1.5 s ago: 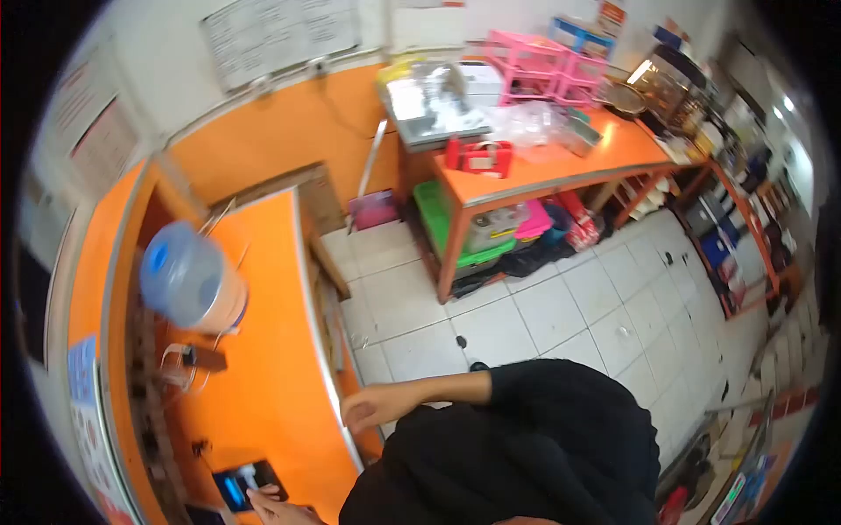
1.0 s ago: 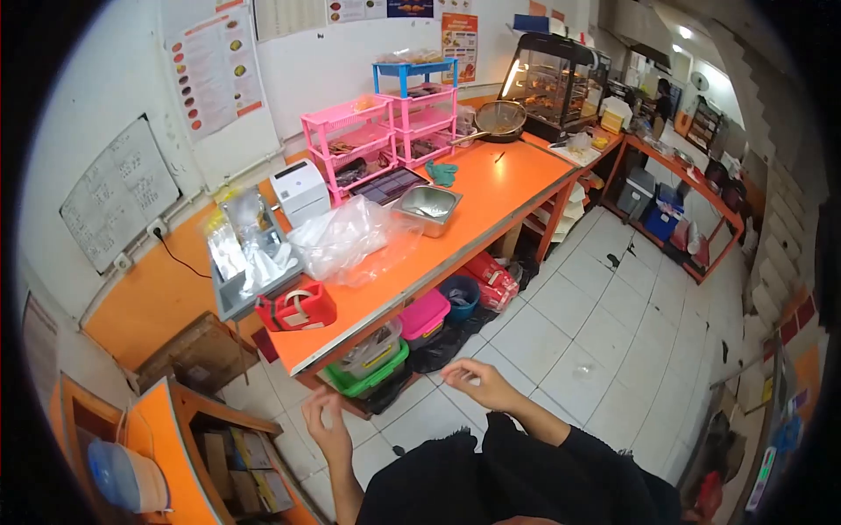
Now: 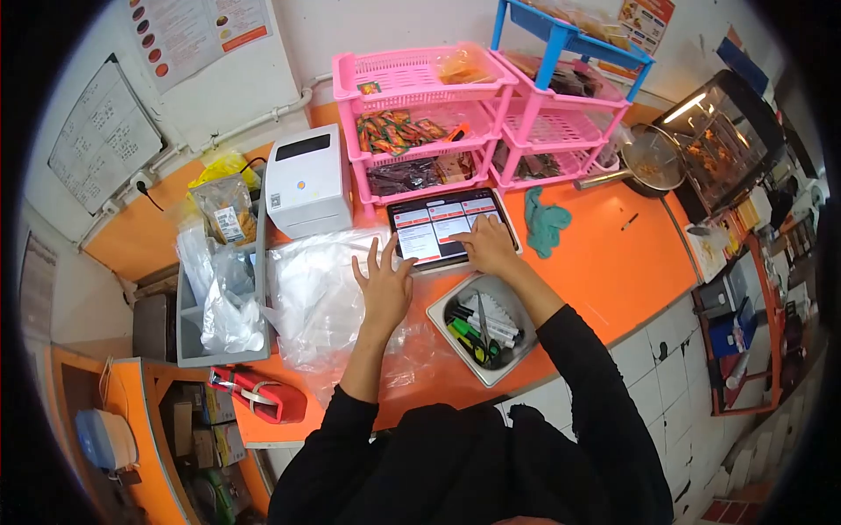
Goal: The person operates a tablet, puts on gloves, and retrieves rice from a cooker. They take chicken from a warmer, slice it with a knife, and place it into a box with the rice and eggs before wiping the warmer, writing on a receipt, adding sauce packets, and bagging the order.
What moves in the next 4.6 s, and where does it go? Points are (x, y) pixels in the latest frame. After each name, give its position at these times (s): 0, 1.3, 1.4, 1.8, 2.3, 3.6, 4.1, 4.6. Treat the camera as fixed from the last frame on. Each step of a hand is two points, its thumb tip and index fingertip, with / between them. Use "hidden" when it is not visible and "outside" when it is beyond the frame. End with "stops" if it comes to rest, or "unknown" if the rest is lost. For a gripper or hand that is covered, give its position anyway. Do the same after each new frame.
left hand: (406, 274)/(413, 259) (402, 272)/(408, 254) (405, 274)/(412, 253) (611, 354)/(625, 343) (721, 382)/(722, 375) (745, 242)/(751, 233) (752, 244)/(756, 239) (751, 257)/(752, 253)
right hand: (466, 243)/(454, 237) (593, 313)/(587, 299) (607, 331)/(604, 316) (641, 405)/(643, 394) (695, 429)/(693, 424) (739, 232)/(738, 229) (760, 228)/(755, 209) (762, 226)/(752, 214)

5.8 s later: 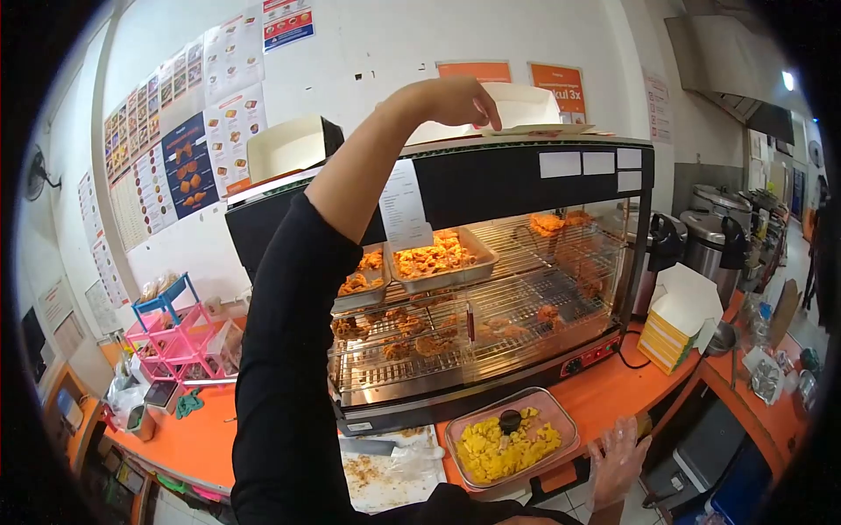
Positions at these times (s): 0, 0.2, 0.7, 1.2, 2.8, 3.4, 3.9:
left hand: (487, 116)/(497, 122) (439, 110)/(457, 113) (276, 172)/(277, 161) (262, 170)/(264, 174) (300, 389)/(283, 377) (676, 248)/(673, 240) (730, 242)/(729, 238)
right hand: (650, 435)/(630, 416) (655, 437)/(636, 417) (640, 420)/(620, 404) (533, 333)/(491, 293) (721, 448)/(720, 437) (749, 299)/(750, 291) (746, 252)/(745, 245)

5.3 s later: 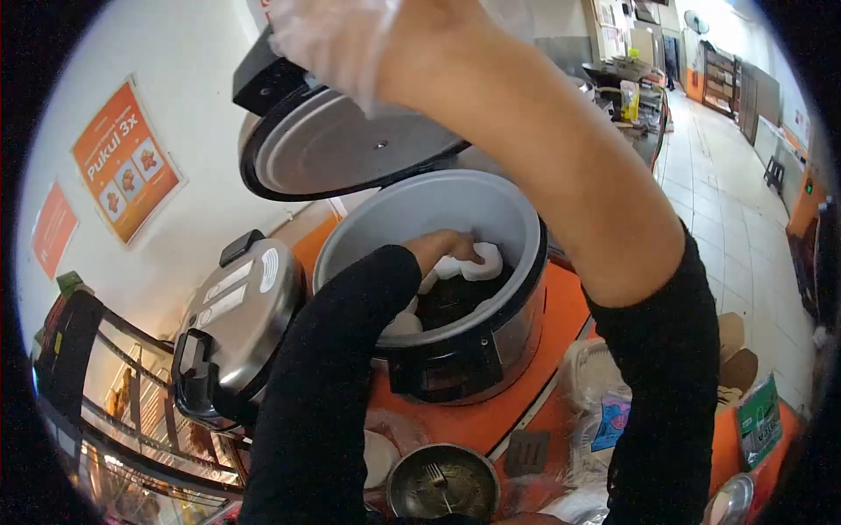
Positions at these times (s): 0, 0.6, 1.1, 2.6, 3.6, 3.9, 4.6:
steel rice cooker lid: (348, 138) (340, 167) (355, 269) (355, 269) hidden hidden hidden
white wrapped rice portion: (481, 261) (452, 251) outside hidden hidden hidden hidden
breaded chicken cutlet: (110, 414) (110, 414) (110, 414) (110, 414) (120, 484) hidden outside
left hand: (486, 263)/(482, 244) (448, 279)/(444, 249) unknown
right hand: (324, 69)/(325, 87) (351, 92)/(366, 74) (465, 328)/(469, 299) (106, 464)/(110, 459) (115, 489)/(116, 472) unknown

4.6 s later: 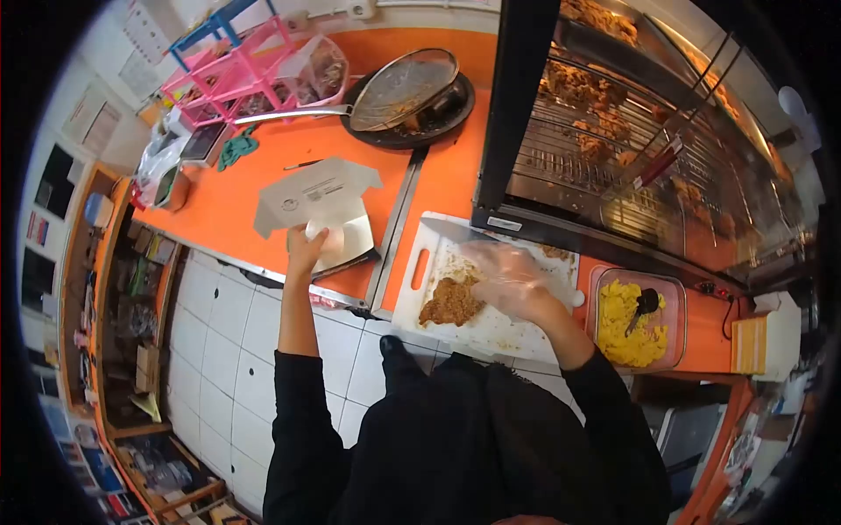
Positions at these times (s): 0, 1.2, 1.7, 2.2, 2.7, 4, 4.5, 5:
white-handled kitchen knife: (463, 235) (491, 262) (481, 290) (484, 294) (484, 300) (481, 309) (480, 307) (474, 265)
left hand: (327, 227)/(309, 222) (443, 257)/(427, 256) (440, 212)/(429, 220) (432, 211)/(420, 219) (432, 221)/(422, 228) (426, 232)/(415, 239) (431, 238)/(419, 244) (348, 219)/(348, 241)
right hand: (482, 283)/(471, 249) (516, 273)/(529, 275) (501, 305)/(517, 288) (496, 301)/(517, 290) (492, 306)/(512, 301) (499, 318)/(510, 315) (487, 313)/(503, 302) (503, 280)/(506, 270)

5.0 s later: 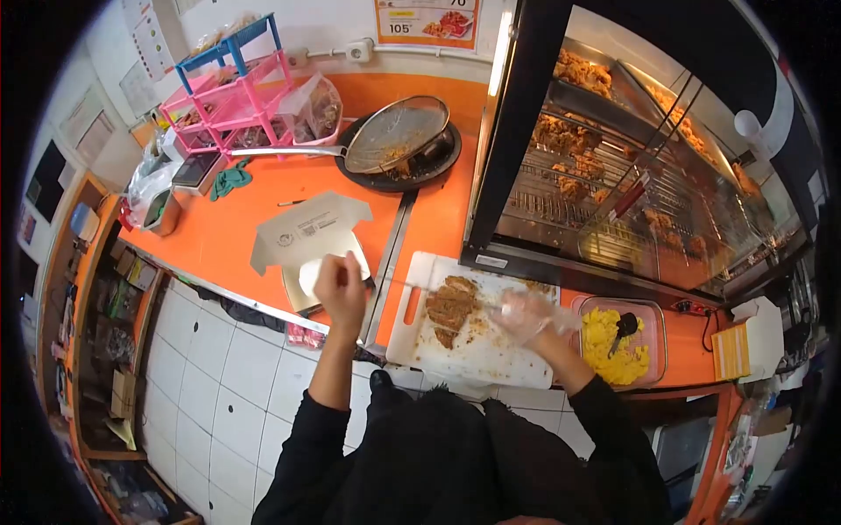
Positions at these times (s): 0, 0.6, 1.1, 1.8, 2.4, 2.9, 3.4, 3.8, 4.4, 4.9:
breaded chicken cutlet: (451, 308) (431, 315) (450, 322) (307, 255) hidden hidden (329, 270) stops
white-handled kitchen knife: (463, 301) (449, 264) stops
small black serving scoop: (627, 324) (627, 324) (627, 324) (627, 324) (627, 324) (627, 324) (627, 324) (641, 316) (606, 334) (613, 329)
left hand: (352, 253)/(351, 273) (322, 302)/(310, 295) (317, 308)/(290, 274) (304, 305)/(286, 272) (307, 306)/(290, 272) (306, 304)/(289, 272) (399, 313)/(391, 279) (580, 385)/(585, 333) (581, 383)/(582, 333) (573, 384)/(580, 341)
right hand: (492, 311)/(494, 303) (440, 344)/(432, 286) (435, 328)/(442, 297) (307, 274)/(308, 248) (314, 269)/(323, 261) (320, 270)/(323, 258) (607, 306)/(620, 298) (633, 341)/(638, 330) (604, 341)/(608, 339) (609, 332)/(626, 323)

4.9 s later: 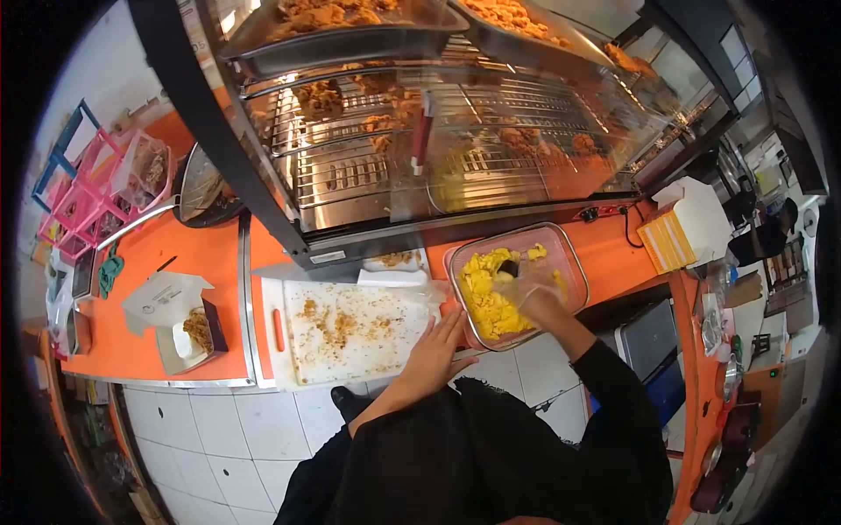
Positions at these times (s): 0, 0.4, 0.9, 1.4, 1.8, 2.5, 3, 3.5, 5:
small black serving scoop: (507, 270) (527, 258) (512, 276) (210, 306) (154, 335) (416, 246) (498, 258) (568, 269) (568, 269)
portion of scrambled egg: (505, 277) (508, 278) (512, 279) (221, 300) (176, 355) stops
sliding glass warmer door: (519, 138) (519, 138) (519, 138) (519, 138) (519, 138) (519, 138) (519, 138) (519, 138) (625, 131)
left hand: (473, 355)/(461, 307) (299, 378)/(285, 348) (179, 385)/(174, 374) (180, 370)/(163, 361) (180, 370)/(161, 363) (195, 359)/(180, 350) (532, 301)/(534, 259) (502, 273)/(500, 235) (511, 148)/(545, 116)
right hand: (500, 279)/(521, 259) (512, 256)/(508, 262) (507, 263)/(514, 262) (206, 320)/(206, 311) (173, 358)/(147, 319) (412, 276)/(416, 241) (539, 259)/(543, 243) (625, 203)/(620, 194) (680, 160)/(681, 167)

